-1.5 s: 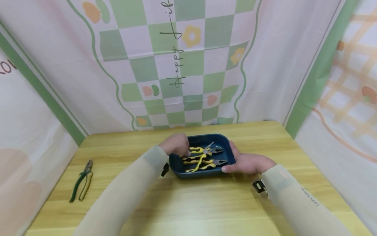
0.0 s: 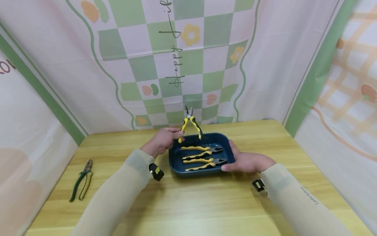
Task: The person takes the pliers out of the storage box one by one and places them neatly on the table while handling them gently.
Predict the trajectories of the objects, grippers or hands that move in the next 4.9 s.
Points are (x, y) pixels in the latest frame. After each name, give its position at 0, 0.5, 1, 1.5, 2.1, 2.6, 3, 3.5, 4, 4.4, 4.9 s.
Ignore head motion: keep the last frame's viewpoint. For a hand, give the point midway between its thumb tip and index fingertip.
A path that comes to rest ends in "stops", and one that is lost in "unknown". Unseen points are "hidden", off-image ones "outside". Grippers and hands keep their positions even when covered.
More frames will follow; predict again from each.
yellow and black needle-nose pliers: (190, 121) (170, 121) (156, 139) (153, 152) (152, 152) (151, 157) (146, 159) (128, 165) (107, 171) (104, 172) (103, 172)
left hand: (192, 132) (173, 133) (156, 148) (151, 160) (160, 158) (160, 161) (154, 166) (134, 172) (114, 178) (112, 181) (113, 182)

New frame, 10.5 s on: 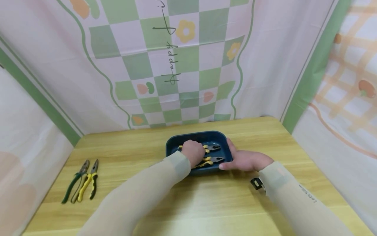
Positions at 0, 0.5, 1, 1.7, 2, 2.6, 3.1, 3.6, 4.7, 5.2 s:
yellow and black combination pliers: (207, 161) (207, 161) (207, 161) (203, 154) (202, 148) (195, 138) (187, 134) (164, 131) (145, 158) (148, 158)
left hand: (204, 157) (203, 154) (202, 158) (195, 150) (192, 150) (186, 146) (183, 145) (164, 142) (143, 168) (159, 165)

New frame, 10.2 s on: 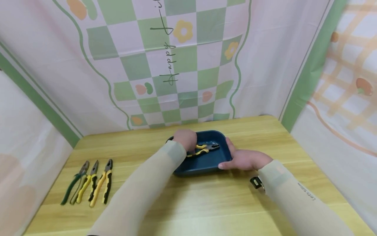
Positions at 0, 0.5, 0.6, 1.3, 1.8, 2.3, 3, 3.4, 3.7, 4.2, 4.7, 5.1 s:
yellow and black combination pliers: (201, 149) (202, 150) (202, 150) (201, 151) (202, 152) (202, 152) (201, 151) (202, 146) (202, 143) (193, 136) (182, 131) (172, 130)
left hand: (199, 152) (200, 154) (200, 155) (202, 154) (200, 153) (203, 151) (200, 149) (198, 148) (199, 148) (192, 144) (185, 140) (174, 139)

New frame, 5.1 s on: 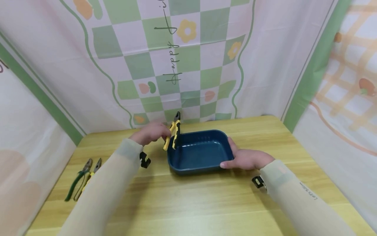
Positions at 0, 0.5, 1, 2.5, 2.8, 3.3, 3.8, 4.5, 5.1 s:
yellow and black combination pliers: (174, 128) (155, 139) (149, 155) (145, 165) (140, 168) (135, 171) stops
dark blue plastic storage box: (200, 151) (200, 151) (200, 151) (200, 151) (200, 151) (200, 151) (201, 152) (199, 159) (199, 162)
left hand: (176, 137) (156, 149) (150, 164) (156, 180) (151, 184) (145, 188) stops

